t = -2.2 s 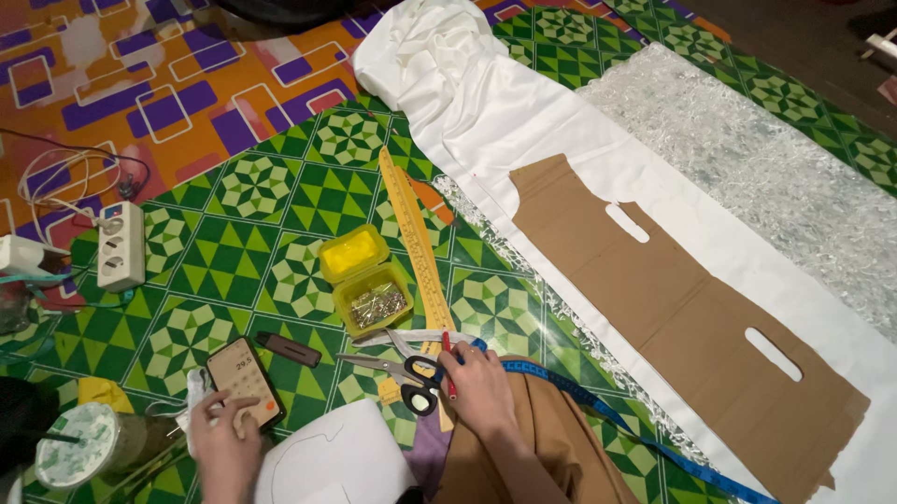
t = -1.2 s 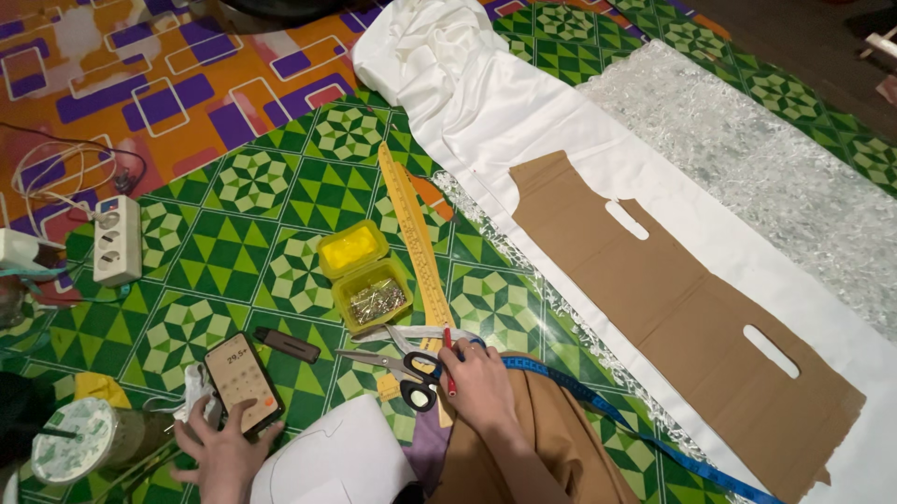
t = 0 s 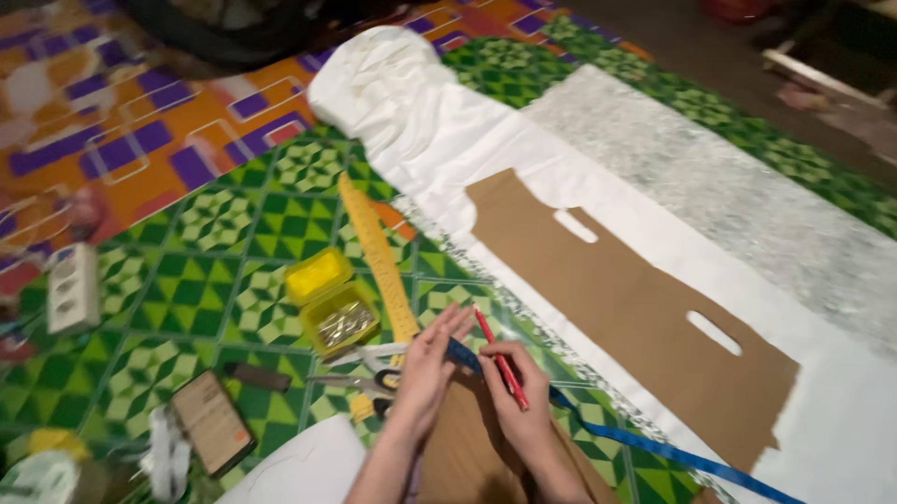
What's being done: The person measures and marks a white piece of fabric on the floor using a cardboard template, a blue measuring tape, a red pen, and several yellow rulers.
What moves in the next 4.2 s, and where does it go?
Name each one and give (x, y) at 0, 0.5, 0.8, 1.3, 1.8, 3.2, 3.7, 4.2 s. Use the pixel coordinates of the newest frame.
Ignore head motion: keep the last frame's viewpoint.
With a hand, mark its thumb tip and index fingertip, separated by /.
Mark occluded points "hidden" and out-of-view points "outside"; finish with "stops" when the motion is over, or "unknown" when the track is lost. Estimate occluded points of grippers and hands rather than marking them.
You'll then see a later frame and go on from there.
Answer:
blue measuring tape: (563, 400) (586, 413) (635, 432) (709, 416) (725, 398) (707, 427) (700, 433) (699, 433)
red pen: (500, 358) (643, 455) (643, 485) (797, 412) (794, 409) (773, 434) (766, 442) (765, 443)
left hand: (444, 324)/(455, 306) (553, 254)/(565, 234) (720, 313)/(721, 297) (806, 345)/(817, 329) (808, 317)/(817, 305) (754, 362)/(779, 338) stops
right hand: (482, 361)/(485, 354) (617, 453)/(630, 449) (623, 477)/(632, 476) (770, 397)/(780, 406) (761, 394)/(778, 400) (738, 425)/(761, 425) (726, 442)/(750, 441) (725, 441)/(748, 441)

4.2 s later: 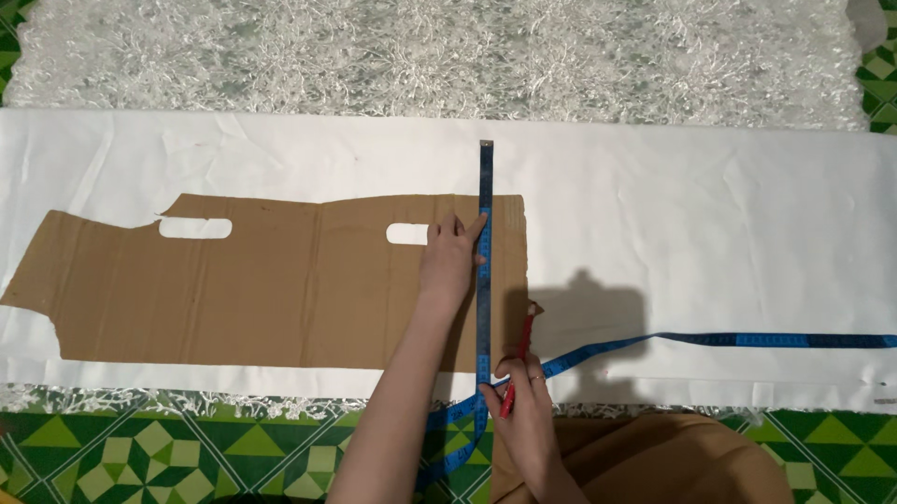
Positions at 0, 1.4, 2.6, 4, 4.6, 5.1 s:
blue measuring tape: (484, 357) (483, 357) (486, 342) (487, 323) (484, 325) (481, 318)
red pen: (517, 360) (515, 360) (512, 347) (533, 117) (526, 109) (498, 109)
left hand: (478, 260)/(484, 213) (478, 262)/(482, 214) (469, 229)/(479, 191) (484, 189)/(480, 152) stops
right hand: (482, 390)/(500, 376) (482, 390)/(497, 370) (489, 372)/(499, 355) (515, 117)/(515, 119) (508, 108)/(509, 108) (483, 112)/(483, 112)

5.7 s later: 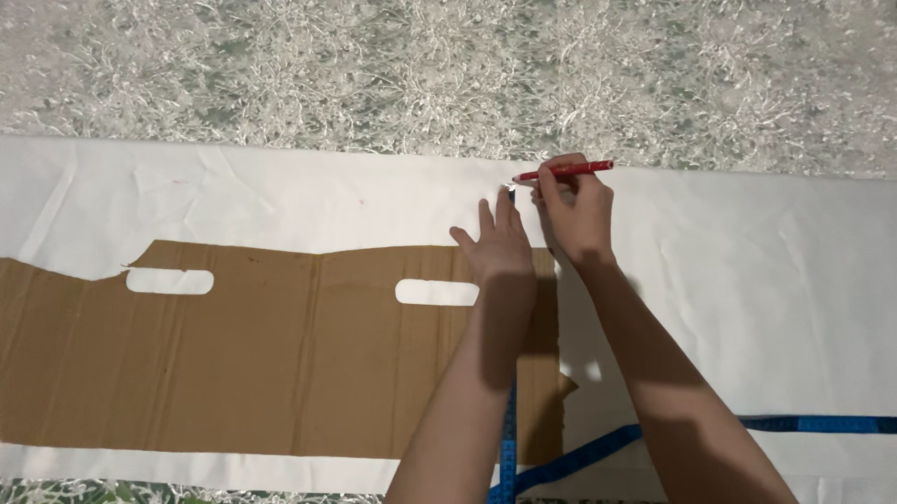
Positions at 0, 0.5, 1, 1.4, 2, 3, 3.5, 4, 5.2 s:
blue measuring tape: (510, 427) (512, 420) (511, 424) (511, 422) (514, 452) outside stops
red pen: (563, 171) (566, 174) (559, 177) (555, 178) (671, 300) outside outside outside outside
left hand: (510, 257)/(508, 203) (499, 255)/(498, 200) (504, 259)/(498, 204) (505, 252)/(500, 202) (504, 323)/(523, 295) outside outside outside outside
right hand: (543, 171)/(546, 169) (546, 175)/(549, 173) (539, 178)/(542, 176) (536, 178)/(539, 175) (643, 290)/(644, 288) outside outside outside outside

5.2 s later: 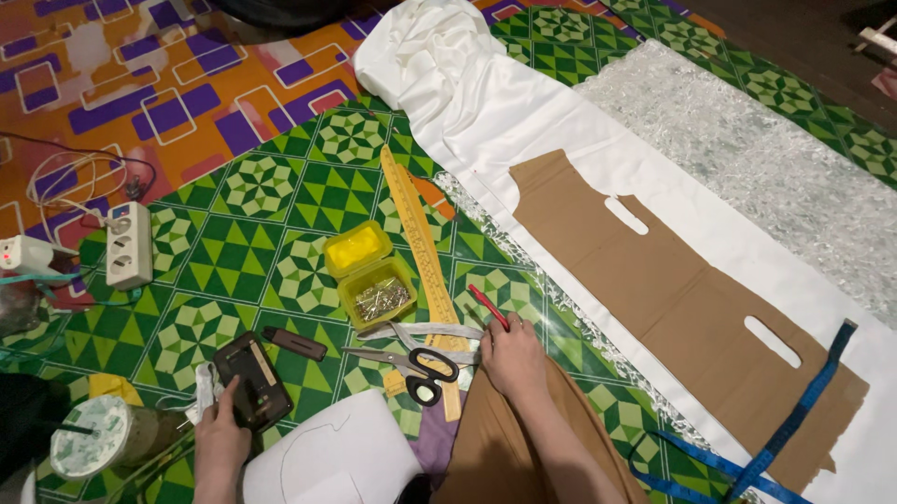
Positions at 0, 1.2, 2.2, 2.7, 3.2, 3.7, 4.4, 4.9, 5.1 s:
left hand: (236, 434)/(233, 378) (272, 396)/(228, 382) (280, 408)/(235, 392) (280, 411)/(222, 386) (283, 412)/(237, 386) (287, 412)/(230, 383) (287, 412)/(227, 392) (291, 420)/(224, 385) (294, 435)/(222, 388)

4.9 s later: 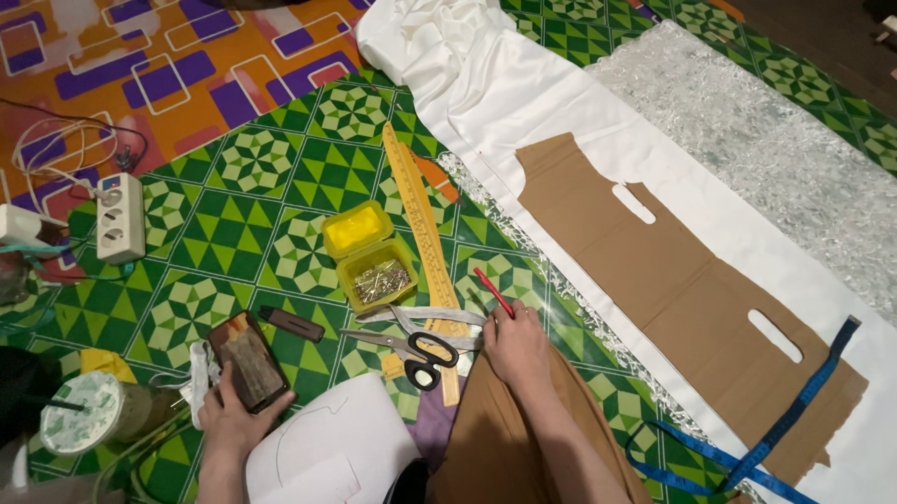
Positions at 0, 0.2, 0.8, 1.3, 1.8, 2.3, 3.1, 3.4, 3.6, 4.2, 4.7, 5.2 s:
red pen: (495, 293) (495, 292) (495, 291) (495, 290) (495, 290) (496, 291) (522, 282) (741, 388) (809, 450) (783, 449) (842, 463) (792, 454)
left hand: (291, 399)/(223, 362) (294, 414)/(221, 365) (290, 415)/(228, 363) (290, 413)/(219, 366) (290, 412)/(220, 372) (288, 415)/(231, 363) (356, 324)/(349, 294) (573, 348)/(580, 321) (650, 398)/(663, 379) (655, 435)/(670, 421) (687, 437)/(691, 427) (759, 427)/(761, 417)
right hand: (491, 320)/(498, 316) (491, 321)/(498, 317) (492, 319)/(499, 315) (492, 319)/(499, 316) (492, 320)/(499, 316) (492, 320)/(498, 317) (531, 310)/(536, 272) (739, 400)/(737, 381) (795, 460)/(798, 464) (758, 460)/(775, 478) (800, 461)/(814, 478) (753, 451)/(760, 456)

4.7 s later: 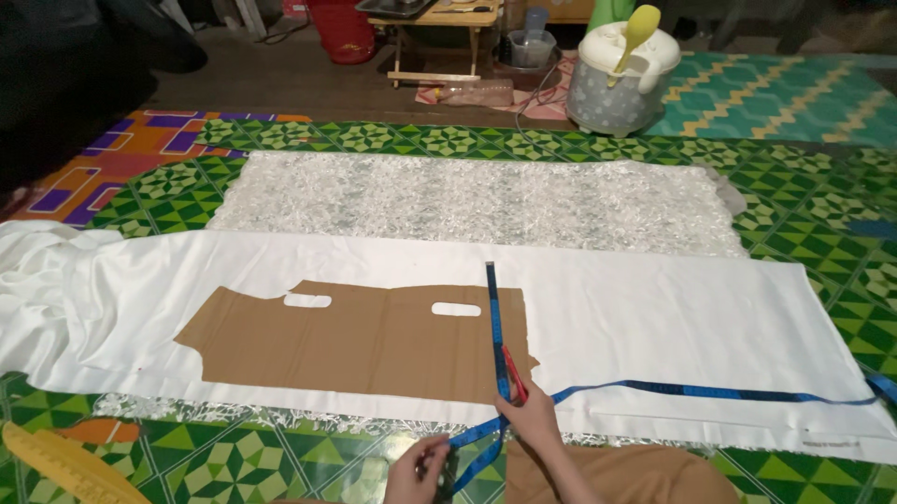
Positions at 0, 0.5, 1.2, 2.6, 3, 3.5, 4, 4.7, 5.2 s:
blue measuring tape: (502, 413) (485, 414) (475, 427) (387, 457) (350, 503) outside stops
red pen: (514, 375) (494, 397) (468, 368) (377, 392) outside outside outside outside outside
left hand: (442, 452)/(443, 439) (464, 400)/(467, 389) (452, 435)/(454, 421) (348, 433)/(358, 424) outside outside outside outside outside
right hand: (497, 398)/(514, 399) (475, 419)/(485, 415) (455, 385)/(462, 394) (377, 410)/(380, 416) outside outside outside outside outside

